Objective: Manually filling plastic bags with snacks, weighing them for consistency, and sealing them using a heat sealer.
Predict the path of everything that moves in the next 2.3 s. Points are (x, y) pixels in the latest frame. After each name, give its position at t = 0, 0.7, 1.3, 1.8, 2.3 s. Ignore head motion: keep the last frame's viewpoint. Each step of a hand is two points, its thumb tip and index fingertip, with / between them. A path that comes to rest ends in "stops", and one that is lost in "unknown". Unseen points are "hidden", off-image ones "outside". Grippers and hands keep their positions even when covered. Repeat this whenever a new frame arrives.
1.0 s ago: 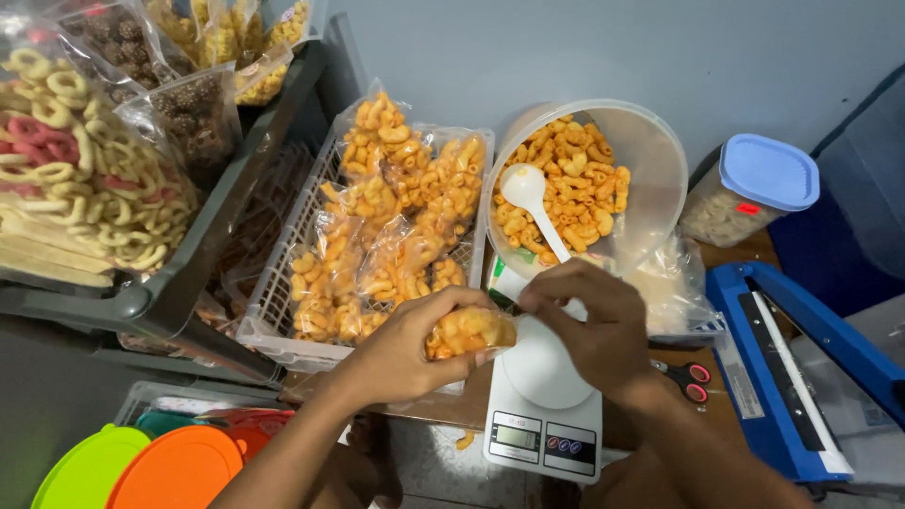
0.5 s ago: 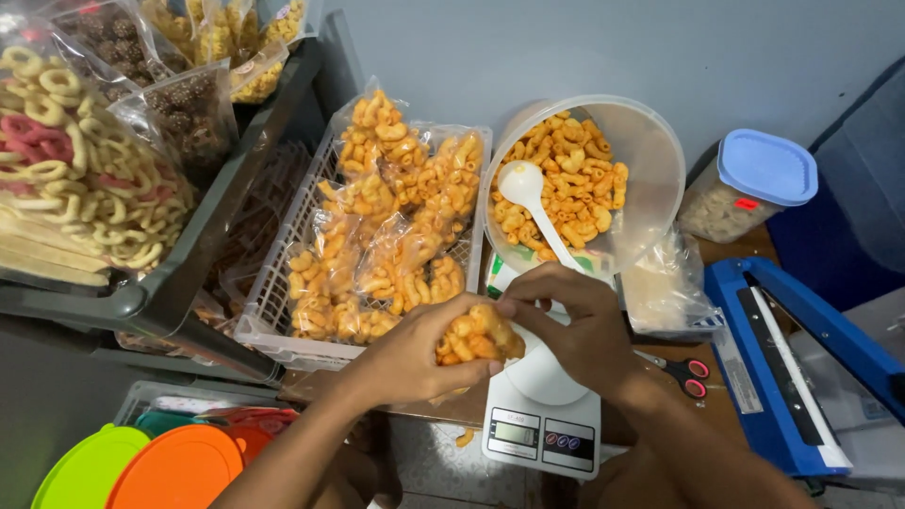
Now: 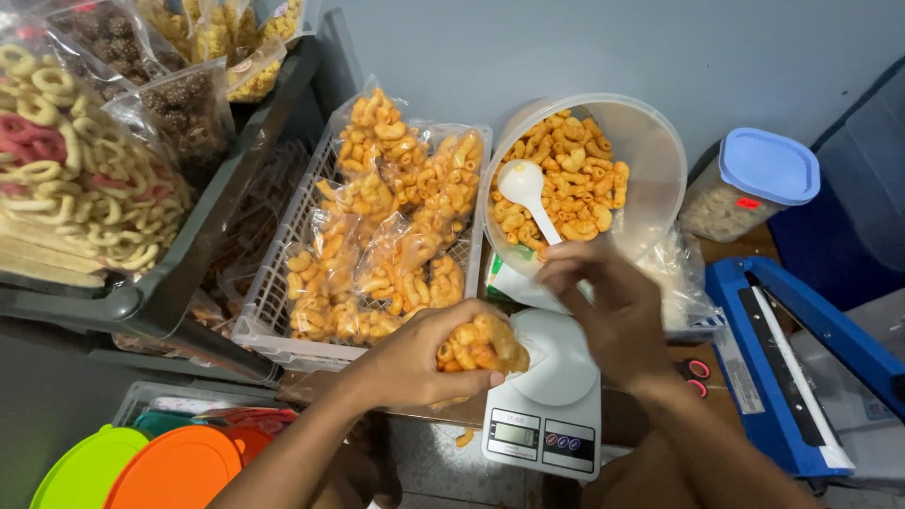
small clear bag of orange macaroni snacks: (479, 346) (481, 341) (453, 304) (355, 253) (329, 242)
left hand: (500, 380)/(506, 327) (495, 370)/(503, 321) (465, 329)/(470, 279) (359, 243)/(364, 213) (336, 231)/(323, 200)
right hand: (549, 276)/(547, 252) (540, 284)/(540, 284) (515, 297)/(516, 293) (511, 286)/(512, 281) (510, 284)/(508, 279)

